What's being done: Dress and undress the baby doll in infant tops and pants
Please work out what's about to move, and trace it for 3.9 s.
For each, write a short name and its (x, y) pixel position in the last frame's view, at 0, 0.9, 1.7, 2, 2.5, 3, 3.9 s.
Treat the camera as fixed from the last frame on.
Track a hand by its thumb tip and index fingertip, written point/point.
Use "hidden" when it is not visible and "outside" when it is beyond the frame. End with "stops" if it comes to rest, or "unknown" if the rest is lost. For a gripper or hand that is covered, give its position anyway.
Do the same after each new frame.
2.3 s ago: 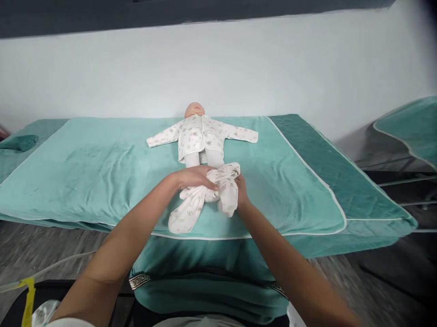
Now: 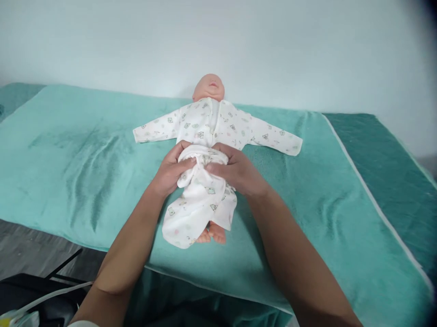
white printed baby pants: (201, 193) (195, 192) (206, 201) (214, 210) (218, 230) (207, 230) (197, 208)
left hand: (200, 159)/(193, 156) (198, 152)/(199, 155) (200, 171)/(195, 164) (212, 194)/(207, 181) (211, 245)/(206, 225) (183, 240)/(182, 235) (176, 168)/(175, 169)
right hand: (201, 168)/(207, 164) (196, 186)/(198, 178) (199, 190)/(191, 175) (205, 195)/(207, 186) (204, 203)/(204, 200) (201, 203)/(205, 202) (201, 195)/(199, 188)

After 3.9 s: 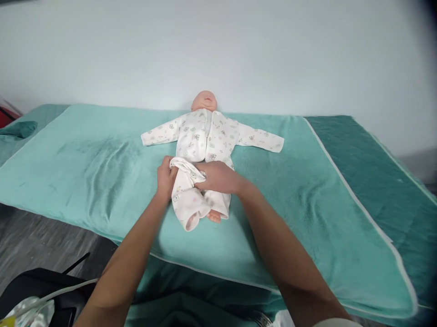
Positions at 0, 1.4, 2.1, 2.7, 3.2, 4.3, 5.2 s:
white printed baby pants: (195, 197) (199, 188) (199, 188) (201, 187) (201, 186) (203, 181) (202, 171)
left hand: (176, 164)/(176, 165) (186, 155)/(187, 150) (147, 145)/(147, 150) (180, 158)/(179, 159) (183, 165)/(180, 167) (182, 165)/(179, 165) (182, 128)/(178, 135)
right hand: (197, 184)/(195, 179) (212, 154)/(211, 155) (268, 138)/(265, 145) (218, 166)/(223, 167) (217, 163)/(217, 165) (228, 148)/(229, 154) (224, 128)/(226, 135)

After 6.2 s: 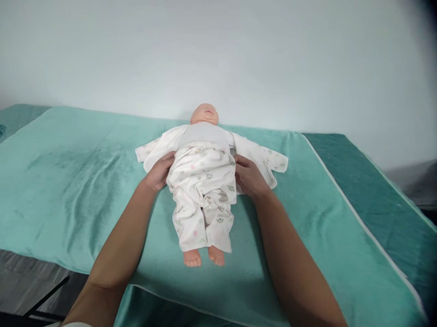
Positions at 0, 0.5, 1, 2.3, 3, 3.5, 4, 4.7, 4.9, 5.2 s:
white printed baby pants: (203, 193) (206, 191) (205, 193) (203, 194) (202, 182) (202, 185) (203, 188) (201, 192) (202, 191) (203, 188)
left hand: (182, 162)/(180, 160) (181, 152)/(183, 153) (190, 157)/(185, 149) (204, 162)/(196, 151) (188, 140)/(180, 142) (182, 138)/(185, 142) (186, 146)/(185, 149) (200, 146)/(198, 148) (196, 144)/(194, 146) (181, 136)/(178, 139)
right hand: (224, 165)/(232, 168) (225, 154)/(231, 157) (229, 153)/(230, 153) (211, 155)/(213, 153) (205, 134)/(212, 138) (218, 138)/(220, 138) (222, 152)/(222, 150) (204, 153)/(210, 150) (212, 152)/(223, 153) (228, 149)/(236, 158)

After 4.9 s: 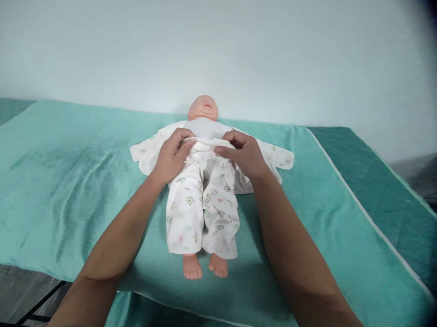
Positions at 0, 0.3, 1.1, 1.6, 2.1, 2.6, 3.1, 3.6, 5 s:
white printed baby pants: (203, 193) (204, 188) (203, 188) (202, 187) (203, 185) (203, 184) (203, 185) (202, 181) (200, 184)
baby doll: (203, 163) (203, 163) (203, 163) (203, 163) (203, 158) stops
left hand: (196, 140)/(193, 142) (179, 131)/(176, 135) (179, 148)/(179, 152) (177, 160)/(174, 152) (184, 163)/(186, 155) (185, 159)/(188, 154) (183, 154)/(186, 147) (186, 158)/(187, 152) (179, 145)/(181, 147)
right hand: (214, 149)/(226, 150) (231, 145)/(239, 155) (224, 142)/(229, 149) (227, 166)/(226, 159) unknown

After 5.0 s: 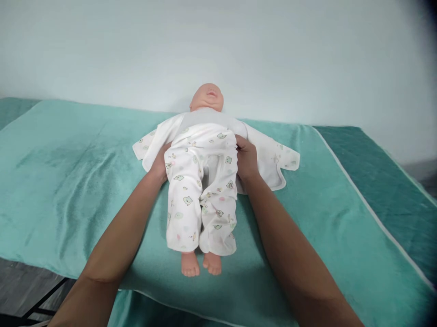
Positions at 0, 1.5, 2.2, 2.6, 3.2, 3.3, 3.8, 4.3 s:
left hand: (181, 144)/(183, 147) (181, 138)/(177, 139) (183, 130)/(187, 131) (201, 131)/(195, 124) (184, 125)/(184, 126) (185, 125)/(185, 127) (180, 124)/(180, 127) (183, 129)/(181, 133)

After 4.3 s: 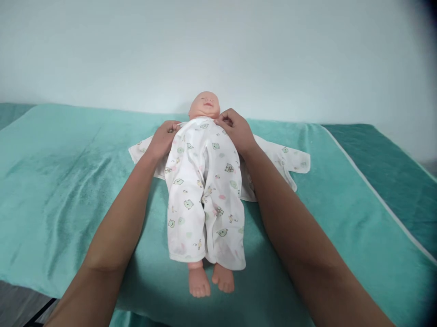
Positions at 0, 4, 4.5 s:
right hand: (214, 120)/(220, 124) (228, 142)/(226, 145) (229, 144)/(226, 148)

